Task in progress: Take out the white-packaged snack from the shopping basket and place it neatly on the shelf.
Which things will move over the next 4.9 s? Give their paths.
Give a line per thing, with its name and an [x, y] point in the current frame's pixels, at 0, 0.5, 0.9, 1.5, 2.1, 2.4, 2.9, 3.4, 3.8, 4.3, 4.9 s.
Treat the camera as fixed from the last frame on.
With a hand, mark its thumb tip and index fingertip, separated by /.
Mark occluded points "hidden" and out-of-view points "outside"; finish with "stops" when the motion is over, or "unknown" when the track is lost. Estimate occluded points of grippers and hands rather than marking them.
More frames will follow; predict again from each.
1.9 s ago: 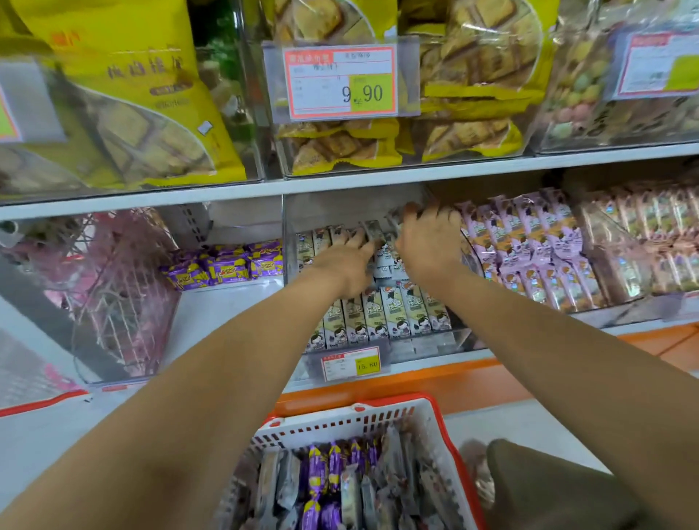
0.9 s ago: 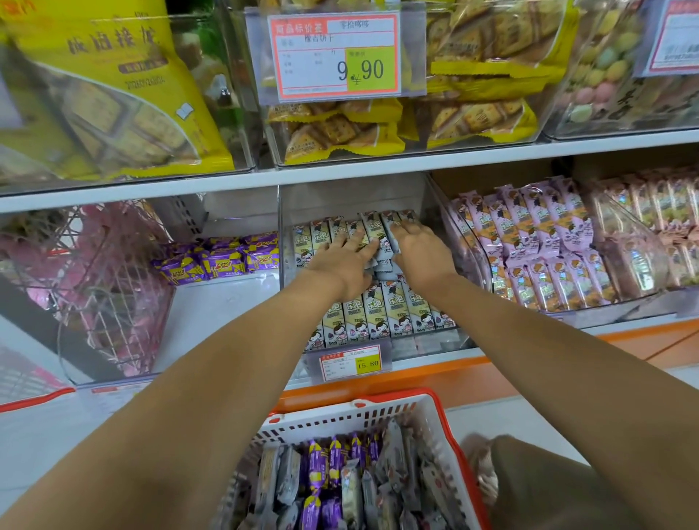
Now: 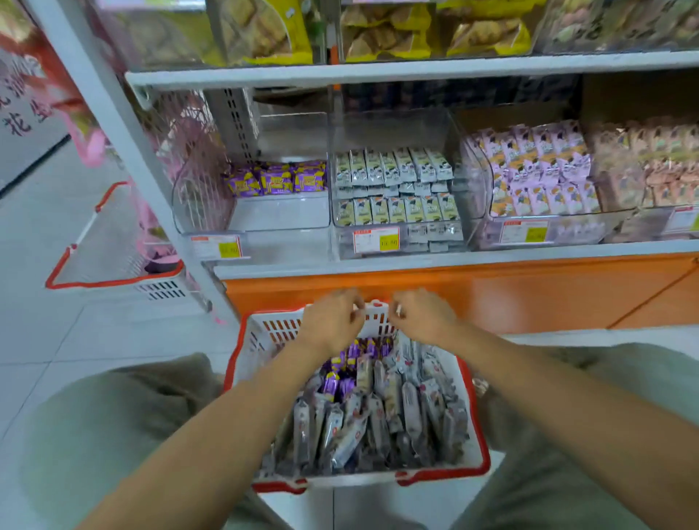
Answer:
pair of white snack packets: hidden hidden [401, 383] [429, 356] [376, 335] [375, 300] [377, 174] [353, 204] stops
left hand: [358, 311]/[362, 304] [373, 401]/[361, 385] [395, 385]/[380, 391] [401, 391]/[387, 396] [382, 327]/[365, 334] [388, 287]/[368, 297] [329, 187]/[315, 173] [347, 229]/[323, 181] [344, 238]/[324, 189] [343, 349]/[345, 342] [391, 406]/[382, 389]
right hand: [389, 311]/[392, 312] [395, 413]/[413, 384] [409, 398]/[412, 375] [426, 346]/[442, 332] [390, 348]/[384, 314] [363, 333]/[379, 277] [375, 180]/[388, 156] [341, 209]/[357, 193] [361, 203]/[363, 187] [399, 331]/[398, 322] [423, 386]/[426, 375]

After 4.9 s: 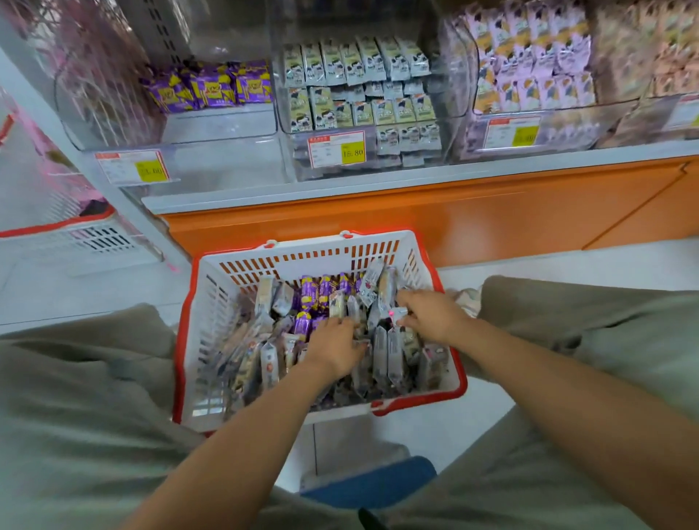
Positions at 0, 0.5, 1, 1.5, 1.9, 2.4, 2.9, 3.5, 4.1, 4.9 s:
pair of white snack packets: hidden [377, 303] [380, 313] [356, 272] [354, 200] [370, 67] [357, 110] [356, 102] stops
left hand: [366, 340]/[356, 323] [387, 322]/[374, 323] [390, 322]/[374, 320] [364, 271]/[355, 270] [355, 193]/[355, 198] [329, 109]/[326, 74] [330, 121]/[325, 109] [329, 140]/[333, 132] [278, 338]/[269, 331] [278, 360]/[282, 342]
right hand: [399, 317]/[401, 306] [421, 345]/[407, 310] [390, 296]/[392, 270] [358, 242]/[361, 234] [334, 156]/[336, 155] [360, 19]/[367, 20] [351, 89]/[361, 45] [369, 75]/[353, 60] [337, 339]/[332, 328] [329, 361]/[323, 339]

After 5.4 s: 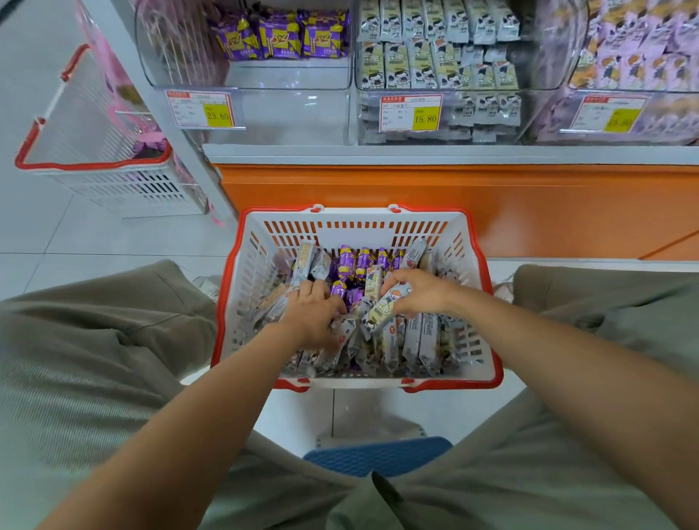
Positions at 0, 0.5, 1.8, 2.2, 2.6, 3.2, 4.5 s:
pair of white snack packets: [383, 308] [362, 281] [506, 7] [482, 46] [477, 64] [483, 64] [483, 64]
left hand: [343, 336]/[346, 306] [368, 265]/[348, 262] [435, 57]/[435, 52] [453, 92]/[450, 48] [454, 106]/[453, 69] [428, 106]/[432, 97] [328, 307]/[318, 287]
right hand: [392, 309]/[381, 296] [379, 272]/[389, 246] [501, 40]/outside [474, 58]/[496, 24] [471, 76]/[485, 46] [481, 57]/[465, 53] [348, 302]/[348, 285]

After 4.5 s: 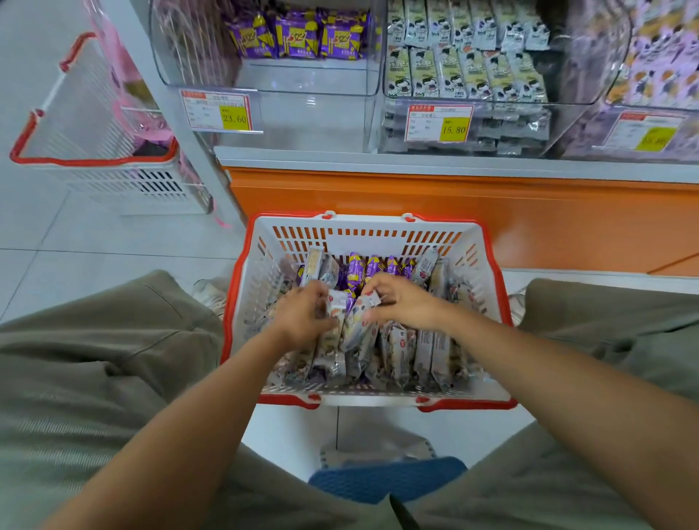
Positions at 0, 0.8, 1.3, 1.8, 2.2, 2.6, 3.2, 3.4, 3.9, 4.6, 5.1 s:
pair of white snack packets: [347, 322] [374, 278] [372, 262] [443, 172] [590, 35] [484, 28] [401, 67] [408, 62] [413, 56] stops
left hand: [339, 318]/[328, 298] [394, 256]/[358, 257] [381, 240]/[348, 252] [462, 154]/[413, 166] [513, 76]/[507, 64] [416, 40]/outside [396, 92]/outside [396, 88]/outside [357, 129]/[362, 105] [311, 323]/[294, 310] [319, 304]/[308, 301]
right hand: [361, 315]/[361, 297] [381, 263]/[382, 245] [369, 288]/[382, 244] [446, 198]/[465, 135] [608, 53]/outside [495, 28]/outside [407, 42]/[411, 24] [413, 64]/[425, 29] [409, 102]/[392, 91] [331, 335]/[331, 300] [335, 303]/[342, 288]

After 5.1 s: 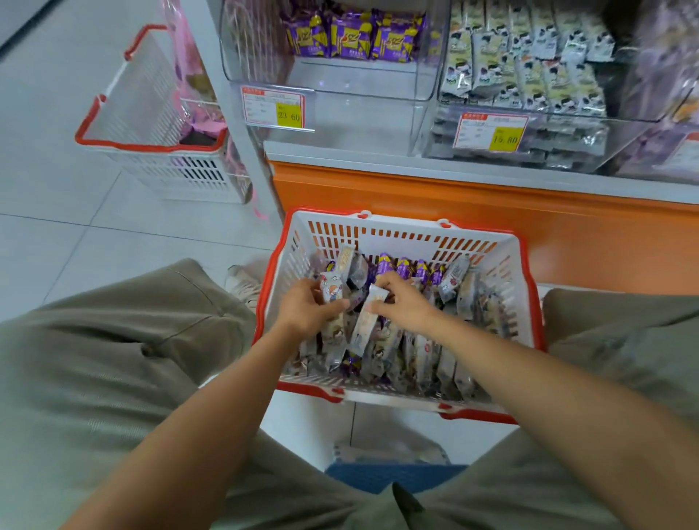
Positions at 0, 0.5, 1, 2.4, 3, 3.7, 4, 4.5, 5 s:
pair of white snack packets: [352, 311] [384, 288] [400, 284] [524, 57] [527, 70] stops
white snack packet: hidden hidden hidden hidden hidden hidden hidden [340, 289] [395, 272]
white snack packet: hidden hidden hidden hidden [391, 339] [391, 339] [384, 352] [389, 334] [429, 275]
left hand: [349, 301]/[338, 298] [397, 281]/[388, 287] [411, 265]/[393, 276] [493, 95]/[494, 44] [475, 100]/[477, 80] [331, 304]/[324, 286] [335, 310]/[326, 289] [349, 296]/[332, 299] [414, 262]/[408, 261]
right hand: [364, 301]/[372, 288] [393, 245]/[393, 255] [417, 255]/[410, 262] [518, 66]/[549, 36] [550, 64]/[552, 32] [394, 326]/[396, 296] [382, 335]/[390, 324] [398, 311]/[394, 298] [436, 241]/[435, 227]

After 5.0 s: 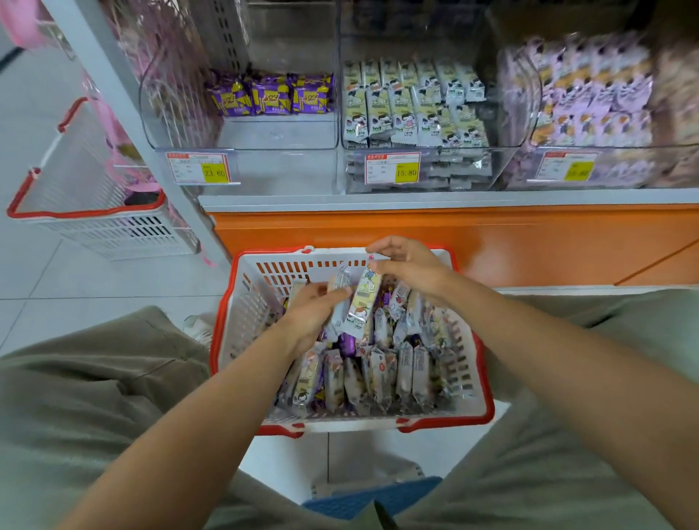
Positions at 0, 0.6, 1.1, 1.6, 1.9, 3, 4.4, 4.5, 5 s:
white snack packet: [337, 299] [396, 163] [385, 75] [380, 81] [377, 85] [377, 85] hidden hidden hidden
white snack packet: [364, 297] [438, 167] [432, 103] [446, 92] [486, 77] [495, 130] [471, 96] [456, 108] [449, 113]
left hand: [352, 287]/[349, 287] [403, 156]/[407, 171] [388, 62]/[373, 79] [463, 55]/[442, 67] [492, 61]/[467, 81] [492, 122]/[493, 101] [445, 99]/[442, 69] [437, 114]/[437, 84] [424, 120]/[425, 97]
right hand: [368, 265]/[366, 253] [458, 120]/[455, 107] [461, 53]/[453, 46] [468, 38]/[462, 27] [530, 34]/[523, 11] [514, 130]/[529, 62] [483, 79]/[485, 67] [465, 90]/[466, 80] [455, 97]/[451, 82]

